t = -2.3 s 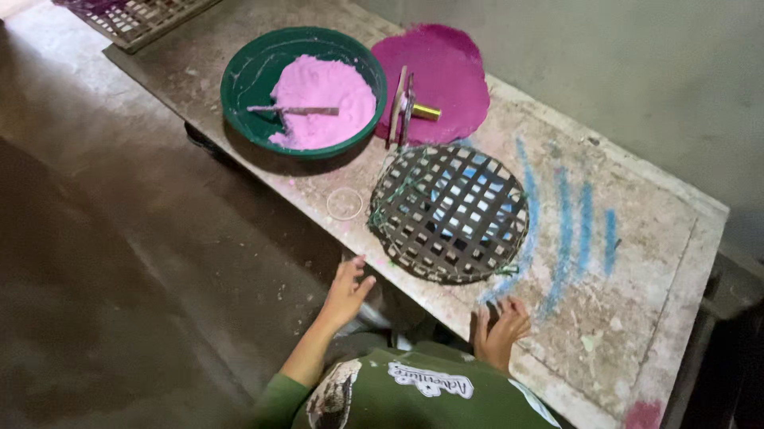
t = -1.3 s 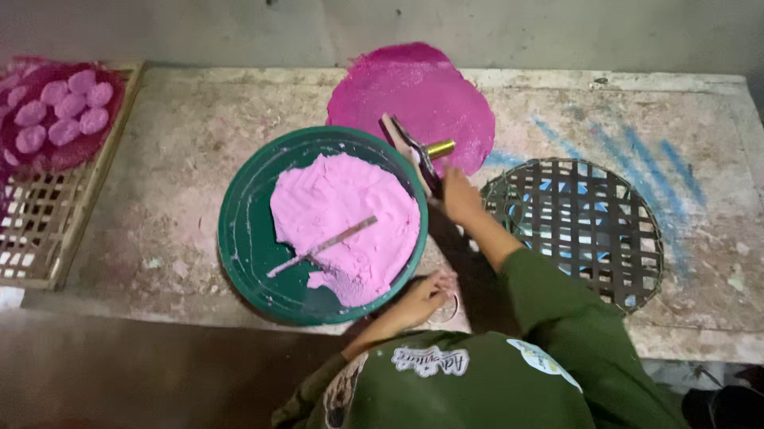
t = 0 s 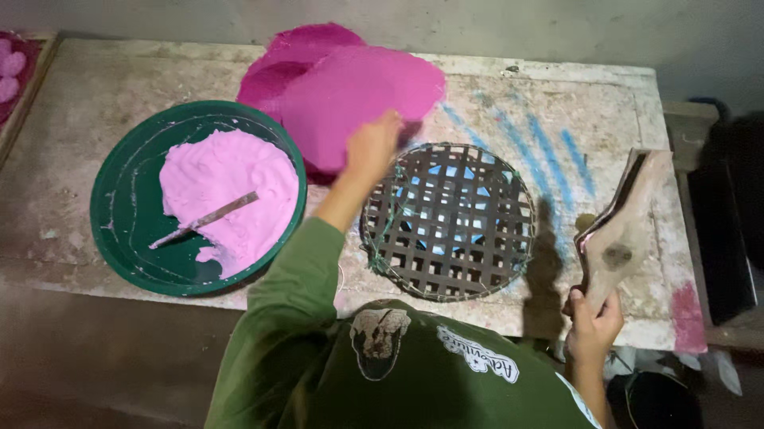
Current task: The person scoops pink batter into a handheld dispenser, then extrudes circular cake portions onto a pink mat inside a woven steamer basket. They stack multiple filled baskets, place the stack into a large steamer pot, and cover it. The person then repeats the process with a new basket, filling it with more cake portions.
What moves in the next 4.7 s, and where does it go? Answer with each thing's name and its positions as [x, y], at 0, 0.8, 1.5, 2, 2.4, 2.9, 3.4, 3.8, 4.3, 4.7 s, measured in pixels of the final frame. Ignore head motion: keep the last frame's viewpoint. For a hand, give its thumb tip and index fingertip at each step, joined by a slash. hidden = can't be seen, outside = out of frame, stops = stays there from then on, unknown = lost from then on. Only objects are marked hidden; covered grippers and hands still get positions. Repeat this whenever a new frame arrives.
wooden dough press with brass nozzle: [617, 238] [587, 255] [470, 247] [556, 236] [576, 254] [328, 326] [220, 272] [183, 201] [157, 197] [119, 205]
light pink round mesh mat: [358, 105] [448, 211] [398, 207] stops
dark magenta round mesh mat: [298, 74] [298, 74] [336, 106] [328, 101] stops
small white ring mold: [332, 276] [332, 276] [332, 276] [326, 275] [404, 237] [402, 230] stops
left hand: [399, 126]/[394, 126] [492, 272]/[483, 262] [292, 66]/[276, 69] [316, 275]/[314, 258] [386, 229]/[382, 225] [368, 314]/[392, 280] [205, 264]/[217, 243] [172, 225]/[193, 223] [192, 227]/[195, 223] [167, 214]/[155, 205]
right hand: [577, 292]/[586, 287] [560, 303]/[567, 291] [495, 292]/[512, 259] [540, 285]/[570, 268] [547, 298]/[552, 294] [403, 308]/[393, 267] [316, 253]/[307, 237] [274, 138]/[234, 124] [139, 194]/[109, 165] [141, 184]/[127, 170]

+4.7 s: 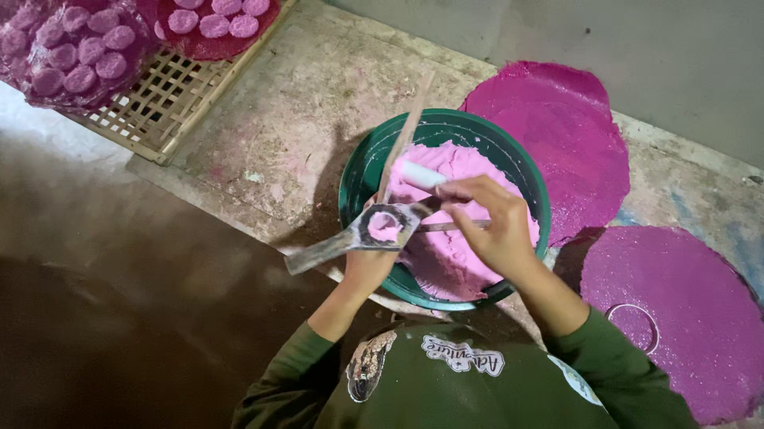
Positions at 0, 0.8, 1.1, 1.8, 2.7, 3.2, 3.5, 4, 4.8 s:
wooden dough press with brass nozzle: [389, 209] [401, 204] [410, 212] [372, 198] [360, 204] [371, 208] [439, 233] [396, 216] [404, 205]
flat wooden spatula stick: [448, 226] [448, 226] [448, 226] [448, 226] [454, 258] [493, 288] [483, 235] [457, 227] [449, 206]
left hand: [410, 227]/[402, 214] [423, 229]/[411, 207] [430, 238]/[418, 200] [395, 216]/[368, 185] [381, 211]/[360, 191] [395, 219]/[381, 197] [446, 255]/[439, 216] [409, 242]/[412, 220] [421, 234]/[414, 197]
right hand: [446, 207]/[443, 191] [460, 226]/[427, 211] [444, 243]/[414, 220] [481, 222]/[459, 211] [479, 272]/[472, 259] [545, 302]/[521, 289] [513, 245]/[501, 236] [527, 234]/[512, 223] [512, 211]/[489, 201]

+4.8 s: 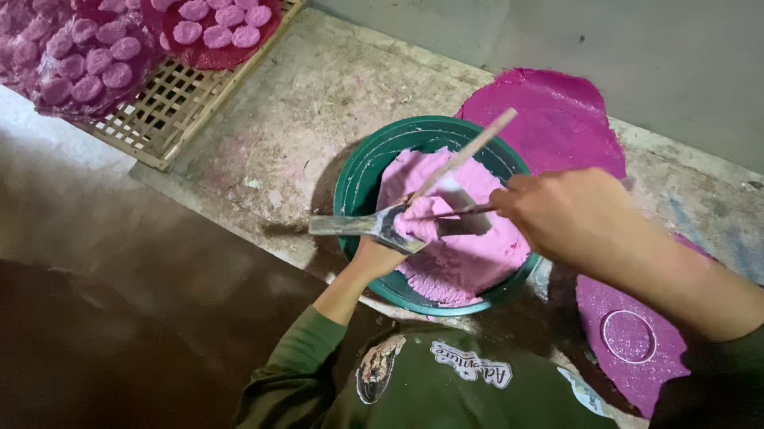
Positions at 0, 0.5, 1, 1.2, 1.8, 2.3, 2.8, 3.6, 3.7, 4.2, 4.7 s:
wooden dough press with brass nozzle: [408, 212] [381, 195] [388, 177] [384, 171] [499, 225] [571, 364] [688, 357] [687, 359] [676, 349] [686, 355] [659, 345]
flat wooden spatula stick: [454, 213] [453, 203] [441, 189] [430, 213] [425, 251] [420, 282] stops
left hand: [425, 241]/[418, 204] [402, 215]/[400, 205] [404, 197]/[398, 162] [397, 189]/[386, 174] [461, 280]/[484, 274] [536, 370]/[566, 327] [664, 392]/[714, 320] [601, 260]/[613, 264] [586, 254]/[599, 260] [600, 258]/[611, 268] [589, 250]/[597, 258]
right hand: [517, 218]/[493, 209] [509, 233]/[483, 207] [474, 230]/[461, 208] [452, 236]/[439, 210] [588, 197]/[543, 141] [603, 408]/[627, 410] outside/[690, 358] [740, 402]/outside [723, 392]/outside [731, 396]/outside [691, 383]/[675, 416]

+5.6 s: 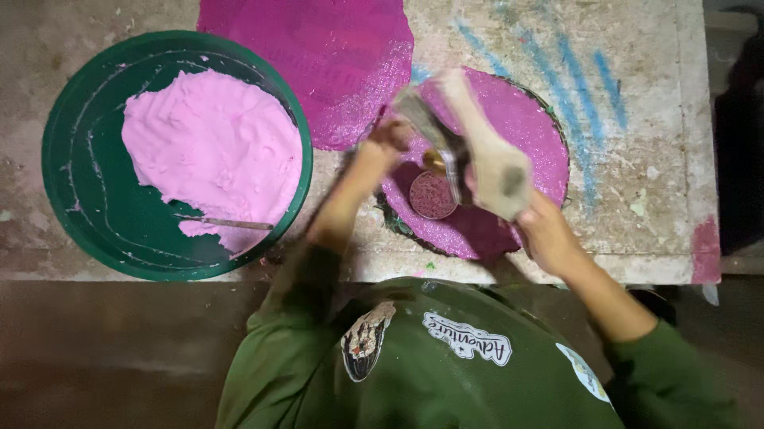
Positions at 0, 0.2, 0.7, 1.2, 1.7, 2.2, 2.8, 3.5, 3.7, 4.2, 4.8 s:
wooden dough press with brass nozzle: [480, 161] [559, 181] [605, 202] [590, 204] [523, 182] [431, 163] [441, 154] [434, 148] [439, 149] [518, 138] [568, 162]
small white ring mold: [433, 195] [434, 195] [422, 141] [427, 166] [427, 186] [427, 186] [427, 186] [427, 186] [427, 186] [425, 182] [439, 129]
left hand: [405, 135]/[410, 109] [428, 229]/[425, 161] [417, 151]/[384, 88] [413, 193]/[416, 186] [434, 190]/[417, 148] [331, 107]/[358, 124] [358, 95]/[376, 115] [349, 94]/[369, 111] [353, 100]/[373, 115] [421, 198]/[412, 144] [464, 175]/[478, 88]
right hand: [528, 212]/[501, 202] [587, 244]/[545, 215] [604, 270]/[568, 243] [585, 273]/[559, 233] [547, 247]/[519, 237] [466, 180]/[482, 201] [469, 176]/[486, 170] [462, 168]/[477, 172] [466, 170]/[481, 173] [549, 195]/[524, 191] [569, 214]/[549, 211]

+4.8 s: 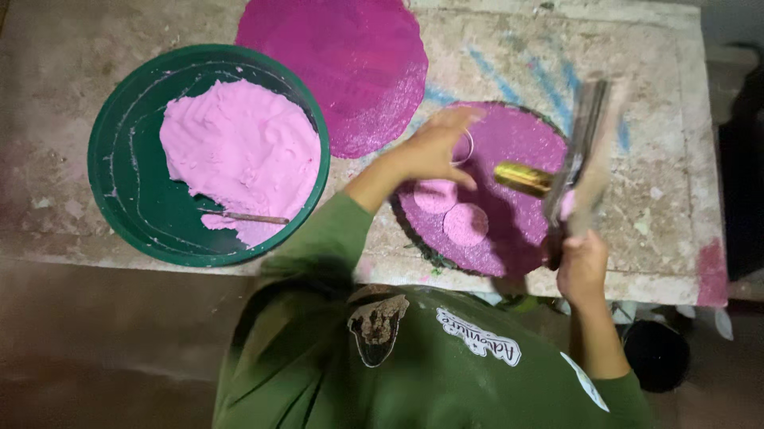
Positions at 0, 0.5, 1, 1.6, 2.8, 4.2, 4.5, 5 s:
wooden dough press with brass nozzle: [573, 179] [412, 304] [254, 198] [131, 165] [195, 159] [154, 155] [121, 149] [284, 224]
small white ring mold: [451, 144] [413, 131] stops
flat wooden spatula stick: [242, 216] [242, 216] [233, 205] [225, 195] [219, 153] [96, 149] [119, 216] [119, 216]
left hand: [473, 187]/[488, 108] [391, 302]/[413, 279] [203, 247]/[232, 231] [161, 170]/[141, 165] [210, 175]/[182, 142] [184, 170]/[165, 144] [164, 184]/[168, 174] [301, 242]/[298, 201]
right hand: [573, 228]/[555, 227] [456, 307]/[452, 245] [344, 127]/[332, 126] [259, 203]/[269, 197] [284, 134]/[270, 136] [224, 154]/[189, 134] [211, 163]/[174, 125] [288, 237]/[264, 202]

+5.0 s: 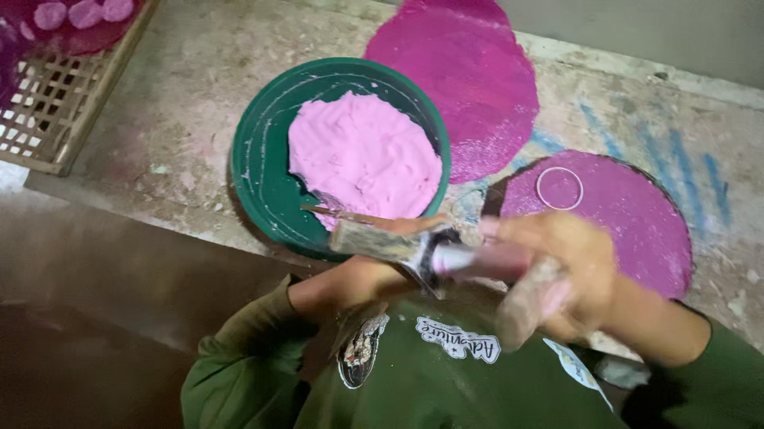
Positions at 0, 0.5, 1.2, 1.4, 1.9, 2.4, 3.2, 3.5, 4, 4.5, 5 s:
wooden dough press with brass nozzle: [468, 262] [533, 256] [677, 310] [679, 314] [682, 326] [554, 307] [553, 265] [540, 248] [553, 249] [533, 238] [664, 304]
light pink round mesh mat: [597, 232] [597, 232] [566, 253] [581, 251] [610, 254] stops
dark round woven steamer basket: [596, 234] [596, 234] [563, 252] [576, 250] [607, 252] stops
small white ring mold: [559, 188] [559, 188] [559, 188] [559, 188] [527, 265] [536, 270] [536, 270] [536, 270] [536, 270] [536, 270] [518, 261]
left hand: [451, 276]/[453, 236] [500, 284]/[527, 247] [465, 238]/[457, 211] [475, 278]/[450, 232] [498, 294]/[509, 283] [461, 178]/[518, 168] [482, 186]/[493, 193] [482, 161]/[488, 172] [490, 172]/[496, 180] [483, 151]/[497, 164] [496, 272]/[521, 268]
right hand: [515, 284]/[511, 249] [574, 332]/[542, 254] [632, 383]/[623, 323] [634, 382]/[623, 319] [636, 394]/[630, 331] [617, 343]/[551, 358] [586, 292]/[594, 338] [567, 279]/[566, 283] [579, 276]/[584, 310] [554, 271]/[547, 268] [668, 380]/[622, 329]

